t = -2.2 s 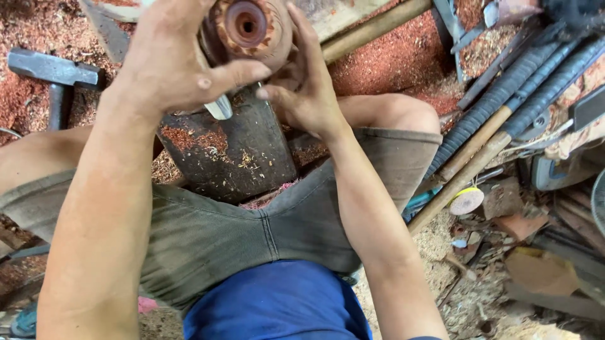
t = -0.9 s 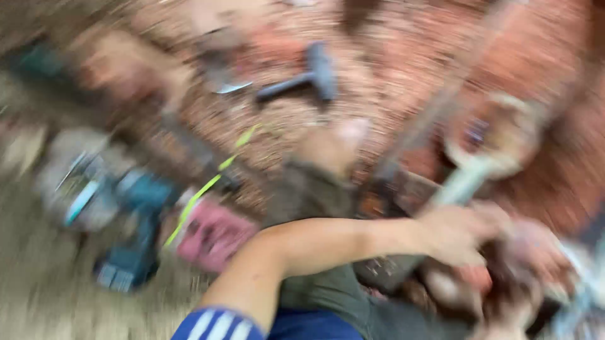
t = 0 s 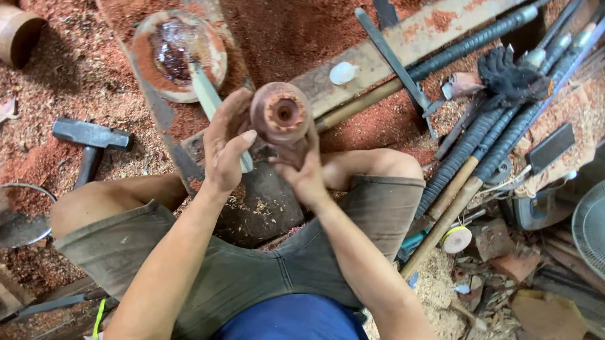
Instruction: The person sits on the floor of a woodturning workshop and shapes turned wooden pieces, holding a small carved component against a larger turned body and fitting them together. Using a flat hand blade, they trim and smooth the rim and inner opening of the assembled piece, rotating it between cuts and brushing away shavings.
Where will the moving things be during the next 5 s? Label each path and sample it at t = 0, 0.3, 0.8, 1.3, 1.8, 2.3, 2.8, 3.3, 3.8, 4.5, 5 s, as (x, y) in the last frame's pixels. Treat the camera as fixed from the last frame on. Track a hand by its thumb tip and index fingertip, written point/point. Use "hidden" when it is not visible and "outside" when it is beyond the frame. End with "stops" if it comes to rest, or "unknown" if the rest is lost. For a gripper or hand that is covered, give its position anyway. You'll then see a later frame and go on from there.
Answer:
large turned wooden body: (281, 123) (290, 116) (285, 117) (284, 117) (283, 116) (239, 159) (255, 126) (286, 113) (313, 112) (305, 108) (306, 116)
small carved wooden crown piece: (284, 112) (285, 113) (277, 113) (270, 109) (259, 101) (174, 79) (181, 56) (235, 59) (253, 84) hidden hidden
left hand: (249, 135)/(243, 90) (239, 102)/(258, 67) (251, 143)/(237, 112) (236, 90)/(253, 74) (279, 116)/(260, 88) (157, 87)/(202, 51) (173, 47)/(184, 35) (248, 57)/(238, 33) (250, 72)/(259, 82) (294, 63)/(244, 65) (311, 77)/(297, 54)
right hand: (279, 165)/(310, 117) (261, 190)/(292, 144) (283, 158)/(304, 110) (271, 173)/(278, 151) (260, 147)/(291, 91) (292, 176)/(269, 120) (277, 162)/(284, 119) (316, 130)/(268, 113) (332, 127)/(291, 99) (324, 120)/(284, 101) (323, 120)/(292, 105)

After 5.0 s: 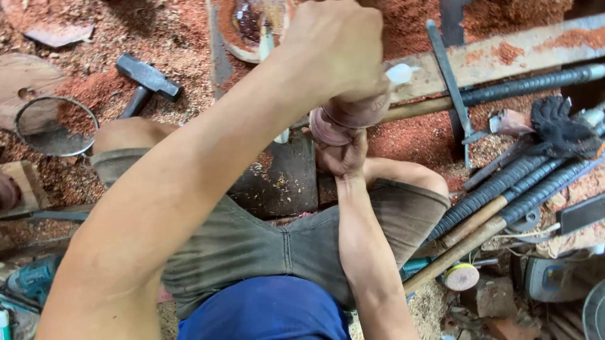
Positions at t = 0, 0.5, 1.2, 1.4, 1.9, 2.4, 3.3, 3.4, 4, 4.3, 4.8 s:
large turned wooden body: (347, 115) (350, 122) (327, 94) (326, 102) (335, 111) stops
small carved wooden crown piece: hidden (377, 74) (338, 72) (338, 85) (344, 92) (345, 93) (127, 24) (146, 28) (119, 5) outside outside
flat pale pointed blade: (268, 52) (268, 52) (268, 52) (268, 52) (268, 52) (268, 52) (235, 71) (243, 69) outside outside outside
left hand: (369, 72)/(362, 48) (381, 104)/(372, 52) (335, 120)/(326, 55) (332, 124)/(329, 61) (333, 131)/(325, 56) (353, 116)/(358, 58) (120, 23)/(128, 15) (126, 24)/(137, 9) outside/(128, 16) outside outside
right hand: (362, 123)/(336, 102) (362, 121)/(335, 101) (356, 119)/(375, 100) (364, 126)/(381, 104) (371, 132)/(383, 107) (342, 157)/(340, 148) (269, 121)/(282, 89) (278, 125)/(292, 94) (312, 24)/outside (310, 22)/(279, 6) (302, 11)/outside

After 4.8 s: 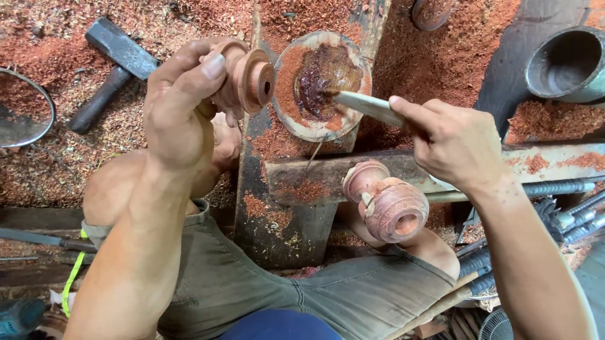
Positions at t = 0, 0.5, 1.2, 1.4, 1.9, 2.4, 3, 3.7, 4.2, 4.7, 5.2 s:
small carved wooden crown piece: (242, 78) (241, 86) (274, 101) (303, 117) (300, 119) (297, 121) (301, 125) (295, 120) (297, 118) (288, 106) (262, 88)
flat pale pointed blade: (373, 107) (419, 137) (483, 308) (480, 284) (493, 290) (493, 298) (479, 282) (502, 302) (480, 291) (476, 192) (401, 126)
left hand: (207, 66)/(236, 52) (212, 71)/(238, 58) (234, 94)/(258, 118) (272, 112)/(291, 117) (268, 115)/(287, 103) (262, 114)/(271, 121) (265, 122)/(263, 140) (258, 120)/(263, 134) (265, 109)/(269, 127) (264, 98)/(282, 100) (237, 88)/(260, 81)
right hand: (415, 129)/(393, 101) (437, 173)/(437, 128) outside/(510, 302) (512, 320)/(505, 277) (533, 328)/(523, 289) outside/(512, 302) (506, 337)/(496, 292) outside/(514, 309) outside/(494, 304) (523, 245)/(520, 206) (434, 148)/(431, 126)

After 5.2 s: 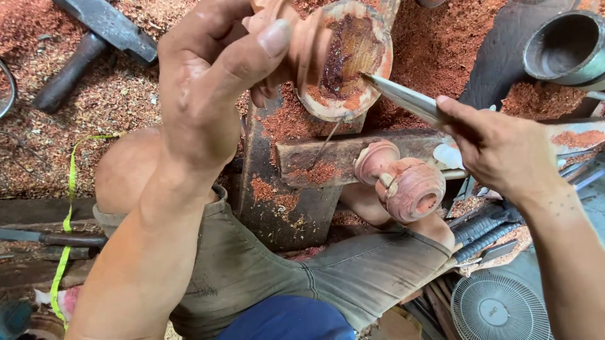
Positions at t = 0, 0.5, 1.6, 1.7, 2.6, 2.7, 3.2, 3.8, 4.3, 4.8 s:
small carved wooden crown piece: (291, 45) (299, 41) (293, 43) (296, 38) (299, 43) (299, 42) (298, 42) (295, 41) (305, 42) (307, 43)
flat pale pointed blade: (412, 102) (411, 112) (382, 104) (386, 95) (376, 90) (382, 95) (375, 76) (385, 71) (383, 71) (379, 83)
left hand: (264, 42)/(287, 36) (271, 40)/(287, 23) (280, 42)/(281, 12) (282, 42)/(282, 14) (289, 45)/(286, 10) (289, 45)/(287, 8) (284, 50)/(285, 10) (282, 47)/(282, 6) (293, 47)/(293, 8) (297, 46)/(294, 7)
right hand: (443, 128)/(442, 104) (447, 134)/(443, 112) (434, 129)/(408, 106) (436, 117)/(411, 96) (433, 117)/(412, 87) (438, 124)/(412, 89) (437, 110)/(416, 80) (442, 108)/(411, 82) (448, 104)/(418, 70) (440, 124)/(403, 81)

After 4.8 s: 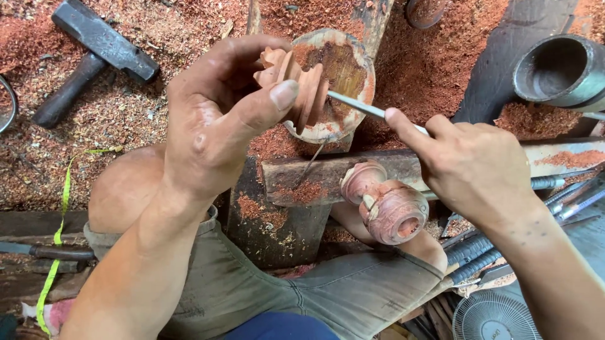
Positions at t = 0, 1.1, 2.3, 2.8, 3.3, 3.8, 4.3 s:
small carved wooden crown piece: (295, 88) (320, 114) (327, 150) (325, 140) (321, 141) (315, 135) (312, 127)
flat pale pointed blade: (371, 110) (458, 287) (477, 273) (476, 284) (471, 275) (457, 282) (487, 277)
left hand: (285, 93)/(283, 55) (302, 108)/(316, 104) (323, 148)/(327, 116) (315, 141)/(318, 114) (310, 142)/(314, 116) (302, 136)/(305, 113) (304, 131)/(308, 102)
right hand: (430, 150)/(394, 110) outside/(507, 314) outside/(508, 294) outside/(496, 304) (504, 339)/(491, 297) (465, 335)/(470, 301) (509, 331)/(518, 303)

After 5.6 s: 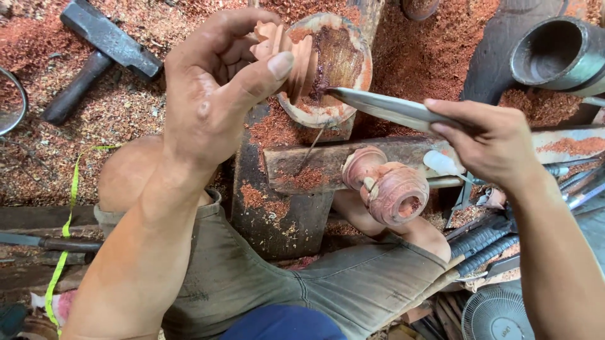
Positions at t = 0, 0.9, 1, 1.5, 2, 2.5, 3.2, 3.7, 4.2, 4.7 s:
large turned wooden body: (388, 188) (388, 188) (388, 188) (390, 181) (391, 182) (391, 186) (394, 184) stops
small carved wooden crown piece: (287, 62) (351, 185) hidden hidden hidden hidden hidden hidden hidden hidden
flat pale pointed blade: (392, 110) (452, 260) (448, 259) (462, 274) (465, 265) (459, 264) (476, 244) (466, 239) (492, 242) (485, 251)
left hand: (280, 65)/(274, 26) (364, 160)/(364, 166) (368, 171)/(371, 161) (373, 221)/(409, 150) (375, 220)/(407, 152) (373, 224)/(412, 158) (374, 219)/(416, 156) (383, 223)/(417, 156) (379, 215)/(427, 154) (378, 222)/(410, 151)
right hand: (434, 127)/(431, 103) (477, 324)/(484, 293) (473, 324)/(477, 290) (478, 335)/(473, 293) (473, 333)/(476, 285) (482, 333)/(472, 285) (511, 304)/(489, 267) (505, 299)/(480, 261) (526, 300)/(500, 264) (525, 299)/(503, 269)

